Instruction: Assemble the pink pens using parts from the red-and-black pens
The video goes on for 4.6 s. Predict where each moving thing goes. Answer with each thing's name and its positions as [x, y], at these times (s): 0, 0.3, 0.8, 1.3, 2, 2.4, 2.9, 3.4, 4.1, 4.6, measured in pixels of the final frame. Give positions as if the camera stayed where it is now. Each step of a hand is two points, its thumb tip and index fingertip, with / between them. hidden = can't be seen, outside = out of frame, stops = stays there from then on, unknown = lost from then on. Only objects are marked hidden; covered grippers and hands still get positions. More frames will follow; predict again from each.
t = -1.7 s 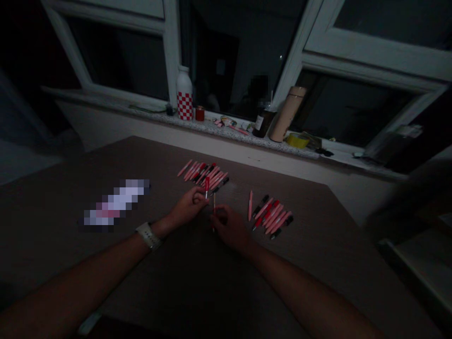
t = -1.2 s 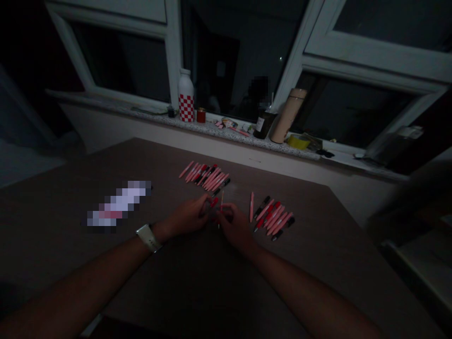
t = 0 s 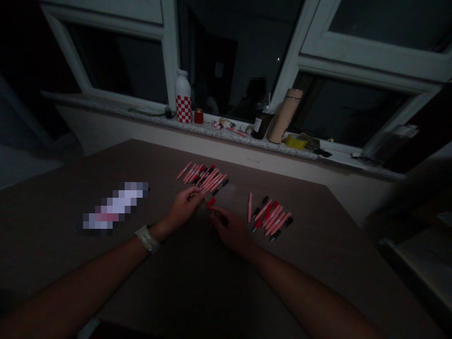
pink pen barrel: [206, 200] [199, 199] [197, 206] [205, 200] [211, 207] [212, 206] [210, 206] [207, 206] stops
red-and-black pen: [218, 216] [223, 214] [225, 214] stops
left hand: [206, 192]/[205, 196] [194, 185]/[194, 190] [201, 196]/[194, 203] [208, 199]/[206, 199] [213, 211]/[213, 213] [213, 210]/[213, 210] [213, 207]/[212, 207] [210, 207]/[208, 209] stops
right hand: [212, 216]/[208, 208] [215, 213]/[211, 208] [219, 212]/[216, 210] [218, 211]/[215, 209] [220, 210]/[216, 209] [219, 211]/[216, 208] [220, 210]/[216, 207] [221, 209]/[218, 206] [221, 209]/[218, 206] [219, 210]/[218, 202]

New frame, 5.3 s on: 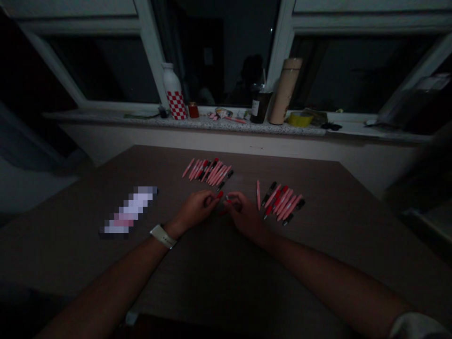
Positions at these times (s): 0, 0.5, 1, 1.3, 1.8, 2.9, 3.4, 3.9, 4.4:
left hand: [219, 200]/[217, 203] [218, 200]/[217, 202] [219, 200]/[217, 203] [219, 201]/[217, 203] [219, 200]/[217, 202] [219, 207]/[221, 206] [219, 202]/[220, 203] [215, 193]/[216, 190] [220, 200]/[222, 198]
right hand: [226, 202]/[226, 197] [225, 204]/[220, 200] [228, 199]/[224, 202] [230, 197]/[227, 204] [233, 196]/[231, 199] [234, 198]/[236, 192] [234, 199]/[233, 193] [230, 201]/[227, 203] [225, 203]/[223, 205]

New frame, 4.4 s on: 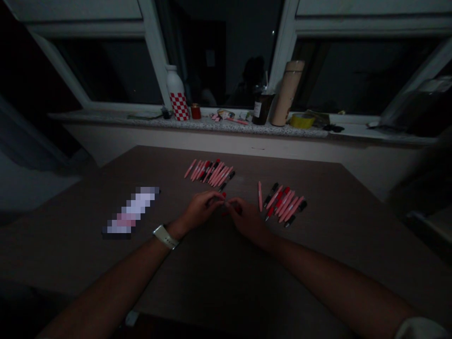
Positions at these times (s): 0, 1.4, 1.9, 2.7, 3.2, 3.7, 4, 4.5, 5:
pink pen barrel: [220, 200] [216, 194] hidden hidden hidden [212, 194] stops
left hand: [222, 202]/[224, 199] [219, 200]/[220, 194] [209, 203]/[204, 206] [201, 201]/[196, 204] [201, 201]/[195, 205] [210, 191]/[208, 191] [214, 190]/[213, 192] [211, 189]/[209, 188] [211, 187]/[209, 187]

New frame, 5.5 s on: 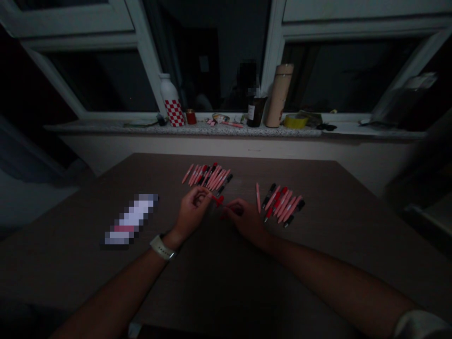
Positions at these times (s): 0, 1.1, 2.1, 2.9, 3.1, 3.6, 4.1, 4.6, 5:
left hand: [212, 194]/[210, 196] [224, 208]/[225, 210] [215, 205]/[219, 198] [226, 213]/[227, 211] [226, 219]/[231, 210] [223, 217]/[229, 215] [226, 215]/[229, 208] [225, 212]/[226, 200] [221, 205]/[219, 189]
right hand: [225, 208]/[226, 208] [234, 196]/[235, 205] [235, 195]/[236, 205] [233, 198]/[234, 205] [237, 195]/[236, 203] [235, 196]/[235, 204] [229, 200]/[230, 205] [230, 200]/[229, 204] [233, 204]/[233, 201]

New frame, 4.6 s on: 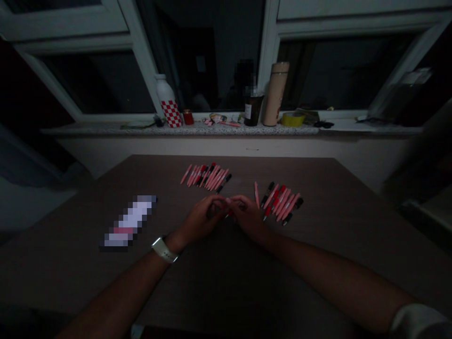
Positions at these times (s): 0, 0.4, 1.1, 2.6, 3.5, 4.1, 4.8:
left hand: [224, 212]/[224, 200] [219, 205]/[217, 188] stops

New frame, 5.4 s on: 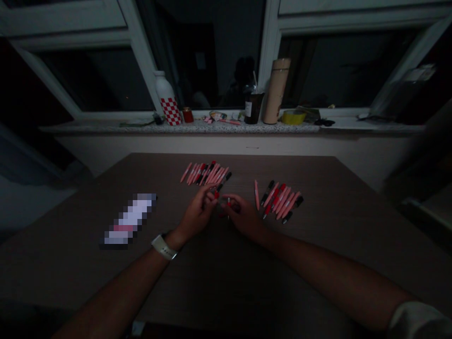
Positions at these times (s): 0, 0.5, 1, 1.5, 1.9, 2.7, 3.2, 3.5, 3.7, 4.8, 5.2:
red-and-black pen: [230, 204] [233, 202] [238, 200] [240, 199] [240, 200] [227, 209] [236, 199] [238, 196] [239, 201] [232, 203] [232, 202]
left hand: [217, 201]/[217, 186] [217, 201]/[216, 184] [218, 204]/[223, 190] [221, 206]/[228, 200] [217, 205]/[225, 199] [218, 207]/[220, 200] [210, 195]/[212, 189] [217, 206]/[217, 203] [223, 216]/[222, 212] [222, 227]/[214, 223] [215, 247]/[207, 240]
right hand: [222, 206]/[222, 198] [223, 203]/[227, 197] [230, 199]/[228, 195] [234, 198]/[231, 191] [235, 199]/[230, 196] [222, 212]/[217, 206] [230, 199]/[230, 195] [233, 196]/[233, 193] [234, 195]/[231, 199] [228, 199]/[227, 205] [228, 199]/[227, 206]

